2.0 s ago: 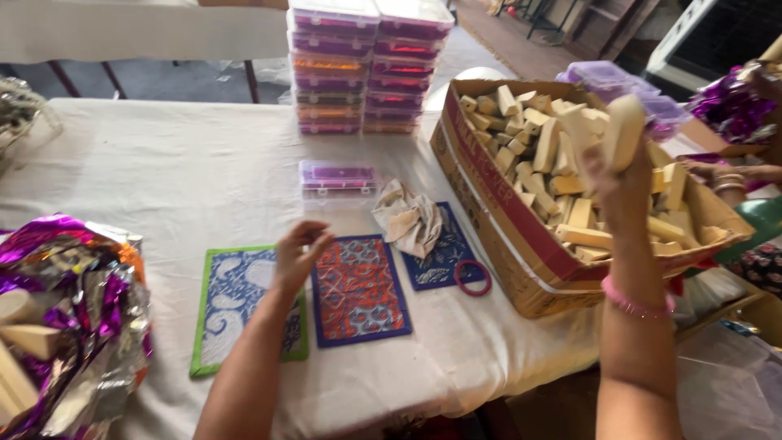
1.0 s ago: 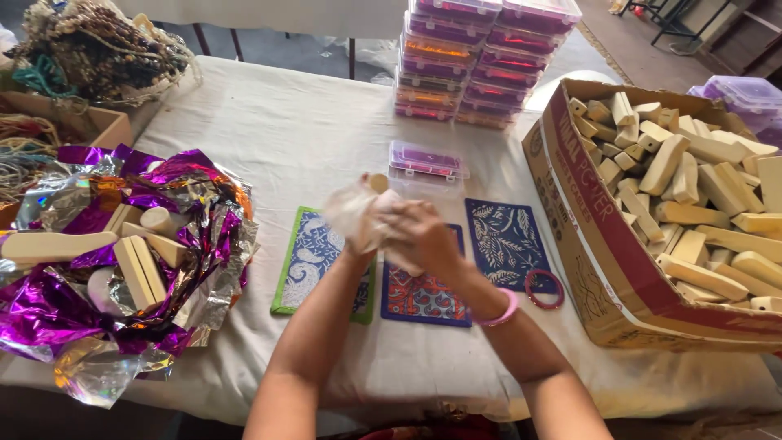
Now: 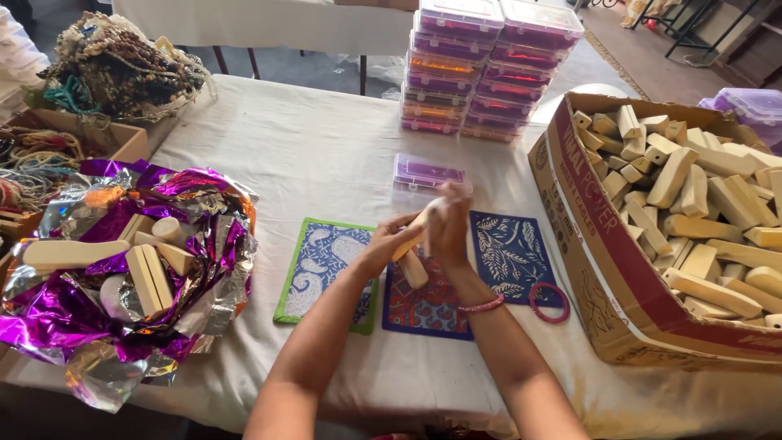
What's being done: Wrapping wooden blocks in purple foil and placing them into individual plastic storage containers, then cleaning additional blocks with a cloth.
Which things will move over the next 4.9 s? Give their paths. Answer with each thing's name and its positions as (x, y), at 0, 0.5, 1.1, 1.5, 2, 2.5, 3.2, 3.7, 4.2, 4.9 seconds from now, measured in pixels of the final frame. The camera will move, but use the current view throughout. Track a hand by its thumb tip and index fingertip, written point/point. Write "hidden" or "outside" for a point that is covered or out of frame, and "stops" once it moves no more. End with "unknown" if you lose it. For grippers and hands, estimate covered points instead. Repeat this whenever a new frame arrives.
off-white cleaning cloth: (440, 214) (403, 217) (434, 209) (383, 235) (381, 235) (385, 233) (400, 228) (389, 235) (386, 236) (397, 254)
pale wooden block: (412, 235) (392, 241) (404, 234) (388, 211) (385, 208) (396, 204) (410, 207) (407, 208) (401, 201) (372, 214)
left hand: (415, 228)/(421, 217) (393, 213)/(409, 207) (418, 223)/(423, 209) (380, 208)/(392, 198) (378, 208)/(387, 196) (392, 212)/(399, 192) (391, 213)/(414, 215) (392, 214)/(408, 206) (382, 208)/(401, 203) (376, 205)/(369, 195)
right hand: (426, 209)/(432, 195) (393, 226)/(396, 200) (424, 211)/(437, 198) (383, 247)/(387, 233) (389, 241)/(388, 220) (400, 240)/(398, 214) (400, 237)/(398, 213) (389, 247)/(385, 224) (407, 229)/(405, 211) (393, 252)/(399, 227)

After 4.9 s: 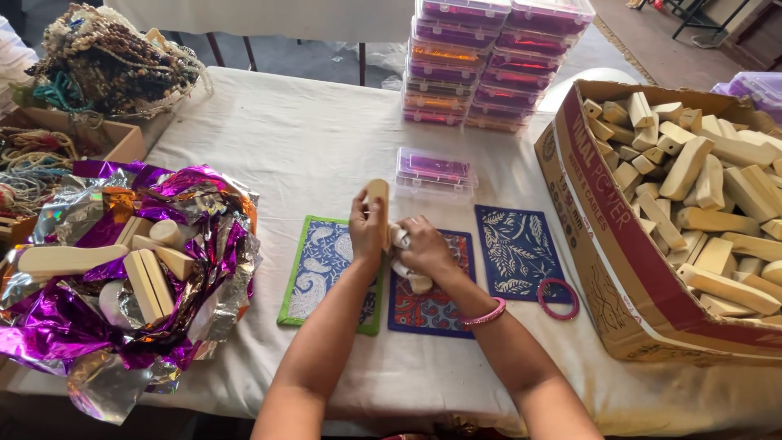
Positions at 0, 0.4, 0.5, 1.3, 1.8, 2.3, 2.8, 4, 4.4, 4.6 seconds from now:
off-white cleaning cloth: (402, 248) (423, 211) (394, 222) (405, 219) (416, 220) (434, 213) (434, 209) (418, 207) (383, 223) (406, 243)
pale wooden block: (419, 279) (415, 236) (390, 247) (394, 228) (400, 218) (417, 233) (415, 238) (407, 245) (386, 201) (400, 212)
left hand: (379, 199)/(372, 188) (417, 218)/(414, 209) (397, 210)/(403, 202) (385, 205)/(389, 189) (386, 208)/(390, 188) (417, 218)/(423, 204) (417, 220)/(424, 204) (407, 217)/(415, 204) (372, 204)/(381, 192) (392, 206)/(397, 199)
right hand: (398, 247)/(403, 220) (422, 210)/(430, 193) (400, 228)/(410, 200) (411, 224)/(406, 206) (416, 221)/(411, 198) (431, 204)/(434, 186) (432, 209)/(429, 190) (408, 221)/(408, 205) (390, 243)/(391, 233) (399, 236)/(407, 233)

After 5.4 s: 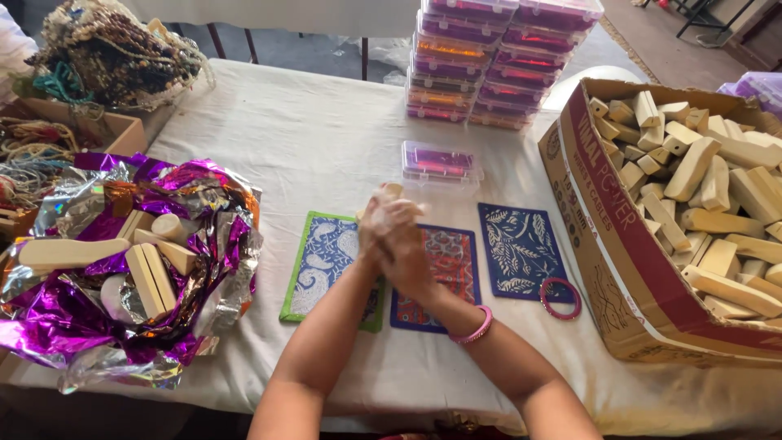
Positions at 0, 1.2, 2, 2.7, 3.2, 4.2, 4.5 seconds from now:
off-white cleaning cloth: (389, 218) (443, 217) (446, 213) (434, 212) (444, 238) (449, 205) (429, 205)
pale wooden block: hidden (418, 237) (409, 225) (402, 219) (402, 226) (371, 246) (371, 246)
pale wooden block: (391, 198) (428, 263) (428, 263) (428, 263) (428, 263) (422, 227) (412, 223)
left hand: (401, 210)/(402, 190) (424, 223)/(431, 216) (402, 212)/(413, 201) (397, 204)/(404, 188) (404, 219)/(402, 209) (418, 215)/(425, 208) (400, 211)/(409, 195)
right hand: (381, 237)/(387, 218) (439, 200)/(442, 187) (460, 197)/(455, 199) (425, 217)/(433, 197) (437, 211)/(455, 213) (443, 204)/(449, 185) (420, 223)/(431, 194)

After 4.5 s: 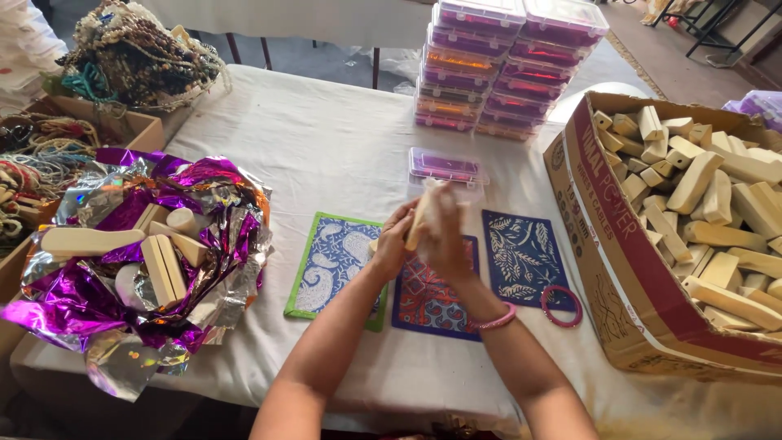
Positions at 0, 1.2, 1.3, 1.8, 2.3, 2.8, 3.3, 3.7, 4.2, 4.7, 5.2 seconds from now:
off-white cleaning cloth: (435, 205) (423, 223) (413, 226) (425, 211) (469, 221) (498, 245) (498, 245) (498, 245) (484, 251) (438, 235) (430, 244)
pale wooden block: (376, 246) hidden hidden hidden hidden (410, 228) (428, 236) (419, 213) (430, 232) (419, 234) (415, 237)
pale wooden block: (418, 222) (404, 205) (419, 207) (409, 220) (424, 231) (379, 214) (416, 236) (412, 215) (427, 242) (417, 243) (413, 246)
left hand: (407, 212)/(416, 197) (406, 210)/(403, 195) (400, 206)/(413, 203) (403, 206)/(416, 197) (415, 212)/(425, 202) (363, 197)/(379, 199) (410, 215)/(422, 214) (402, 215)/(396, 186) (423, 253)/(424, 213) (422, 252)/(409, 187) (419, 253)/(410, 187)
right hand: (426, 223)/(438, 195) (417, 231)/(416, 212) (401, 243)/(398, 217) (419, 227)/(417, 202) (460, 210)/(457, 199) (421, 243)/(429, 210) (442, 225)/(441, 209) (415, 237)/(424, 205) (463, 240)/(471, 216) (441, 228)/(457, 213) (433, 232)/(430, 219)

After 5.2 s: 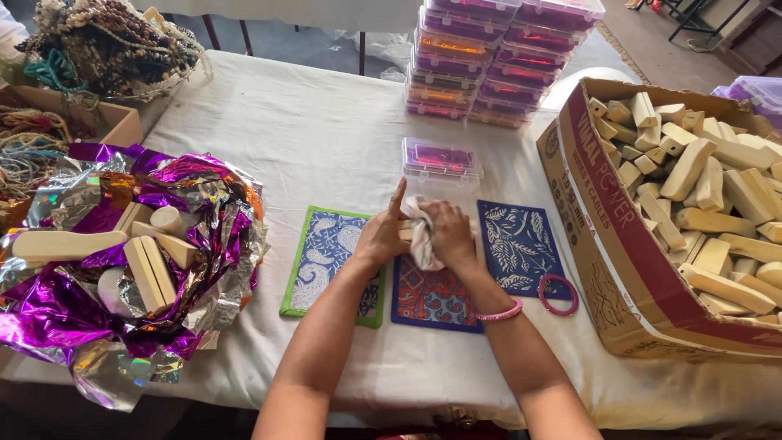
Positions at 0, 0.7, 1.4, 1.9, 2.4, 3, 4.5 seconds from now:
off-white cleaning cloth: (423, 233) (435, 229) (426, 210) (413, 217) (432, 232) (406, 217) (412, 265)
pale wooden block: (407, 226) (417, 221) hidden hidden hidden (394, 183) (391, 204)
pale wooden block: (406, 236) (416, 232) hidden hidden hidden (387, 183) (382, 201)
left hand: (411, 242)/(401, 176) (421, 242)/(414, 189) (413, 210)/(426, 204) (405, 206)/(422, 204) (428, 250)/(428, 219) (388, 197)/(406, 193) (388, 207)/(374, 179)
right hand: (425, 220)/(422, 208) (430, 212)/(436, 206) (416, 218)/(411, 196) (396, 231)/(395, 204) (435, 209)/(432, 200) (397, 234)/(393, 221) (408, 232)/(413, 210)

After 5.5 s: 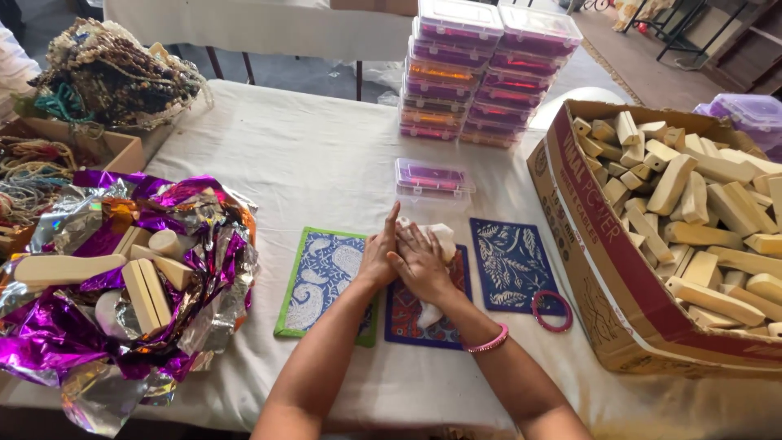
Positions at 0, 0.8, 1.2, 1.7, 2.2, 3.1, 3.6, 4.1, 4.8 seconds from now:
off-white cleaning cloth: (433, 259) (433, 284) (435, 279) (434, 250) (440, 242) (413, 256) (462, 234) (436, 256) (436, 243)
pale wooden block: hidden (418, 241) (418, 242) (435, 219) hidden hidden (440, 247) (434, 259) (426, 276)
pale wooden block: hidden (417, 252) (418, 253) (426, 224) hidden hidden (438, 257) (429, 266) (417, 278)
left hand: (409, 254)/(394, 202) (417, 261)/(400, 202) (419, 261)/(406, 204) (419, 232)/(419, 214) (429, 243)/(443, 236) (414, 236)/(431, 236) (438, 265)/(436, 231) (419, 277)/(404, 208) (427, 242)/(439, 234)
right hand: (392, 254)/(398, 227) (429, 243)/(430, 222) (433, 242)/(428, 228) (454, 222)/(455, 210) (455, 226)/(451, 210) (394, 265)/(401, 229) (472, 222)/(466, 215) (431, 235)/(433, 233) (441, 236)/(455, 207)

